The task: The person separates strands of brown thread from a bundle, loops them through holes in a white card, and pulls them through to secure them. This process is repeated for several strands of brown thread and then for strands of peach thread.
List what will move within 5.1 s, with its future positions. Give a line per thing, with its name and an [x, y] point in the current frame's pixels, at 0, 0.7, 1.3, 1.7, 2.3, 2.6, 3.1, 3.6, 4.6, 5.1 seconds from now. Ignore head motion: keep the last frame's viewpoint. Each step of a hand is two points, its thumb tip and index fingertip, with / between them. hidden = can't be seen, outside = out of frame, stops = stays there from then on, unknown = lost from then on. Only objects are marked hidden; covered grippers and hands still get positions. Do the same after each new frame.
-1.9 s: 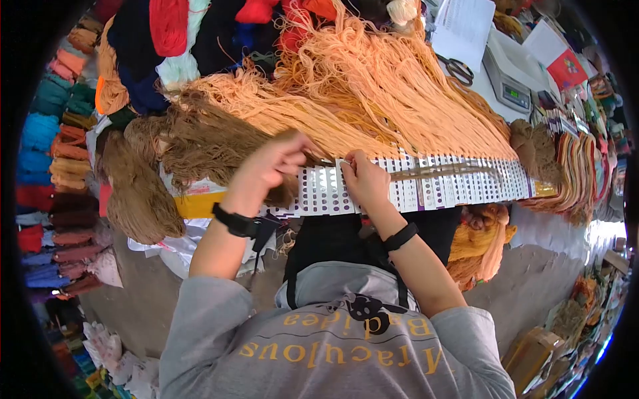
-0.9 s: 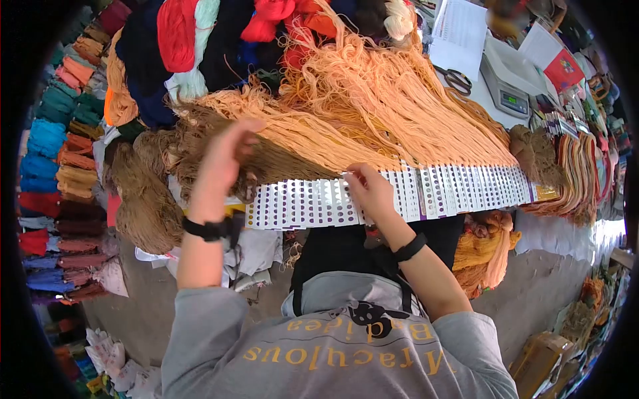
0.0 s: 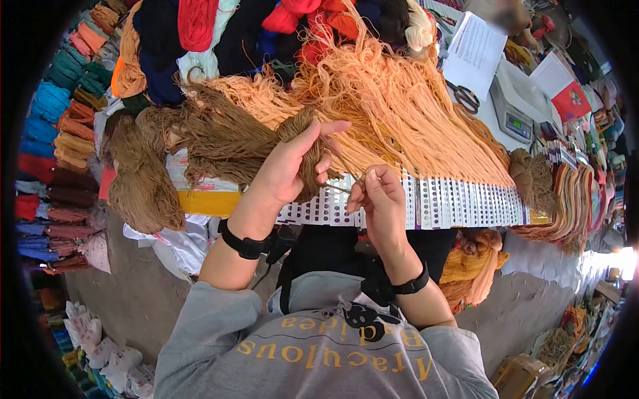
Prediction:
brown thread bundle: [285, 150] [286, 152] [283, 153] [280, 156] [298, 160] [295, 157] [261, 161] [169, 165] [294, 180] [296, 178]
brown thread strands: [341, 186] [340, 189] [340, 194] [366, 167] [354, 171] [357, 169] [357, 161] [422, 173] [428, 192] [431, 192]
left hand: [313, 121]/[344, 126] [314, 119]/[348, 125] [316, 121]/[352, 131] [306, 126]/[342, 158] [335, 133]/[373, 143] [322, 125]/[361, 130] [292, 120]/[310, 155] [112, 140]/[112, 140] [358, 189]/[356, 186] [354, 181]/[355, 186]
right hand: [373, 170]/[364, 179] [364, 175]/[355, 183] [369, 178]/[359, 187] [410, 163]/[400, 170] [361, 169]/[359, 169] [379, 167]/[368, 172] [395, 172]/[392, 170] [567, 179]/[565, 176] [366, 177]/[364, 180] [361, 179]/[363, 180]

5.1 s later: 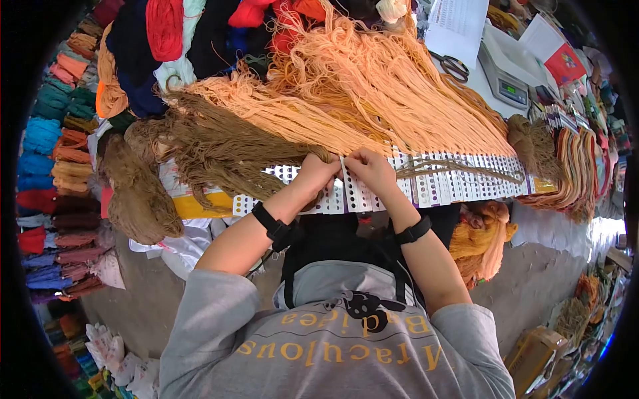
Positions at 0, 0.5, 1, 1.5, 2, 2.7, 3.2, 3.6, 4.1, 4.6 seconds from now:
brown thread bundle: [282, 170] [274, 167] [275, 159] [212, 143] [283, 154] [264, 150] [255, 154] [271, 154] [268, 151] [220, 158]
brown thread strands: [424, 168] [415, 172] [406, 173] [289, 145] hidden hidden hidden hidden hidden hidden
brown thread strands: hidden hidden hidden hidden [337, 162] [328, 177] [340, 158] [328, 151] [336, 148] [363, 131]
left hand: [341, 165]/[344, 170] [324, 148]/[323, 155] [325, 150]/[322, 153] [200, 97]/[207, 100] [313, 129]/[350, 139] [285, 113]/[321, 118] [278, 111]/[314, 143] [301, 119]/[348, 131] [280, 109]/[325, 117] [207, 110]/[214, 130]
right hand: [349, 162]/[352, 163] [348, 165]/[354, 159] [345, 168]/[352, 158] [341, 170]/[350, 162] [340, 160]/[336, 164] [363, 155]/[354, 168] [393, 138]/[382, 146] [323, 155]/[323, 155] [352, 146]/[341, 157] [467, 122]/[449, 120]

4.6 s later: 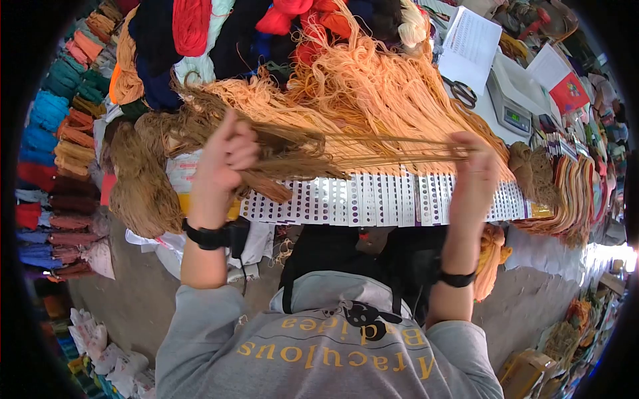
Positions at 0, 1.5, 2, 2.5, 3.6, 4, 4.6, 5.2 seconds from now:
brown thread bundle: [240, 160] [302, 177] [298, 177] [285, 162] [279, 166] [312, 164] [307, 157] [307, 165]
brown thread strands: [384, 150] [433, 191] [432, 192] [413, 192] [334, 167] hidden hidden hidden
brown thread strands: hidden hidden hidden hidden hidden [363, 179] [360, 191] [367, 176]
left hand: [232, 111]/[238, 131] [362, 186]/[357, 180] [351, 176]/[351, 182] [318, 129]/[323, 139] [331, 149]/[344, 148] [340, 137]/[372, 146] [339, 136]/[363, 146] [336, 133]/[372, 147]
right hand: [477, 149]/[461, 146] [371, 177]/[373, 179] [367, 179]/[372, 177] [367, 179]/[372, 175] [360, 179]/[360, 174] [376, 177]/[365, 181] [383, 177]/[375, 188] [380, 169]/[371, 172]

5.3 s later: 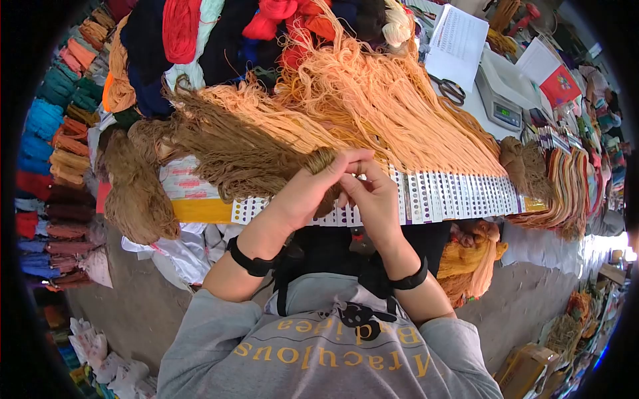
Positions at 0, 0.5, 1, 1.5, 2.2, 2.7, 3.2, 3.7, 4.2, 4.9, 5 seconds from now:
brown thread bundle: [300, 168] [296, 167] [287, 161] [276, 157] [149, 168] [296, 192] [304, 176] [296, 173] [301, 172] [246, 163] [241, 160]
brown thread strands: [353, 178] [352, 172] [357, 167] [341, 180] [467, 173] [439, 188] [439, 188] [428, 191] [410, 190] [309, 145] [311, 155]
left hand: [339, 149]/[368, 159] [329, 140]/[365, 153] [316, 132]/[347, 142] [308, 122]/[336, 141] [80, 146]/[82, 132] [339, 173]/[350, 183] [361, 174]/[362, 181] [343, 161]/[343, 168] [346, 164]/[342, 168] [246, 113]/[252, 117] [234, 109]/[236, 113]
right hand: [347, 172]/[342, 174] [360, 174]/[352, 177] [372, 170]/[367, 179] [362, 183]/[359, 186] [577, 178]/[578, 175] [369, 179]/[367, 180] [365, 177]/[366, 177] [363, 180]/[370, 175] [362, 183]/[369, 174] [356, 187]/[367, 176] [357, 186]/[368, 175]

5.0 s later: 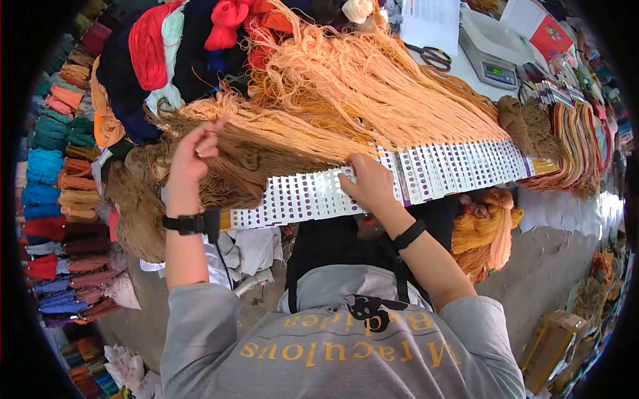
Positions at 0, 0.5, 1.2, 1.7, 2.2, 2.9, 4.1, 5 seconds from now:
brown thread bundle: [222, 170] [233, 152] [231, 147] [260, 153] [288, 161] [195, 148] [253, 152] [256, 150]
brown thread strands: [288, 152] [308, 158] hidden hidden hidden hidden hidden hidden
left hand: [206, 123]/[208, 127] [287, 142]/[281, 126] [246, 132]/[242, 115] [307, 130]/[316, 137] [336, 170]/[330, 156] [213, 113]/[199, 102] [295, 155]/[296, 150] [297, 153]/[289, 119]
right hand: [343, 174]/[353, 161] [345, 173]/[351, 164] [346, 172]/[353, 162] [351, 158]/[355, 152] [346, 173]/[351, 159] stops

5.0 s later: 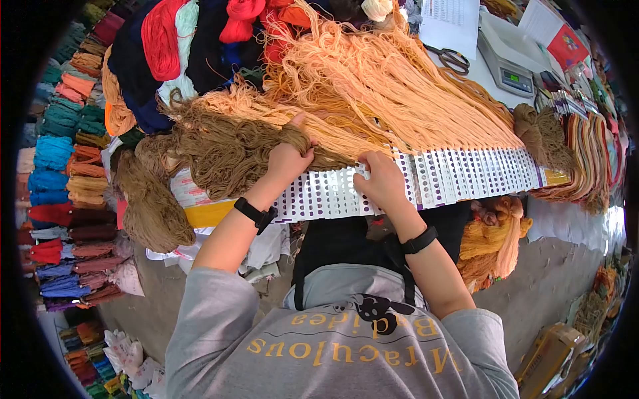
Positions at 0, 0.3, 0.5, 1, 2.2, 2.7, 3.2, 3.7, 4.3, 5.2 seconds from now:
brown thread bundle: [270, 146] [269, 147] [267, 146] [249, 140] [239, 139] [234, 134] [215, 128] [290, 152] [310, 166] [287, 159]
left hand: [311, 150]/[304, 115] [308, 148]/[304, 117] [304, 147]/[302, 119] [294, 137]/[290, 129] [273, 134]/[264, 107] [260, 126]/[250, 109] [229, 116]/[226, 119] [344, 132]/[358, 130] [357, 141]/[385, 149] [321, 124]/[349, 125]
right hand: [360, 175]/[365, 162] [360, 175]/[365, 161] [360, 175]/[365, 161] [360, 175]/[365, 161] [360, 174]/[363, 160] [360, 175]/[365, 161] [362, 175]/[366, 162] [365, 162]/[366, 154] [362, 165]/[356, 164] [384, 157]/[376, 169]

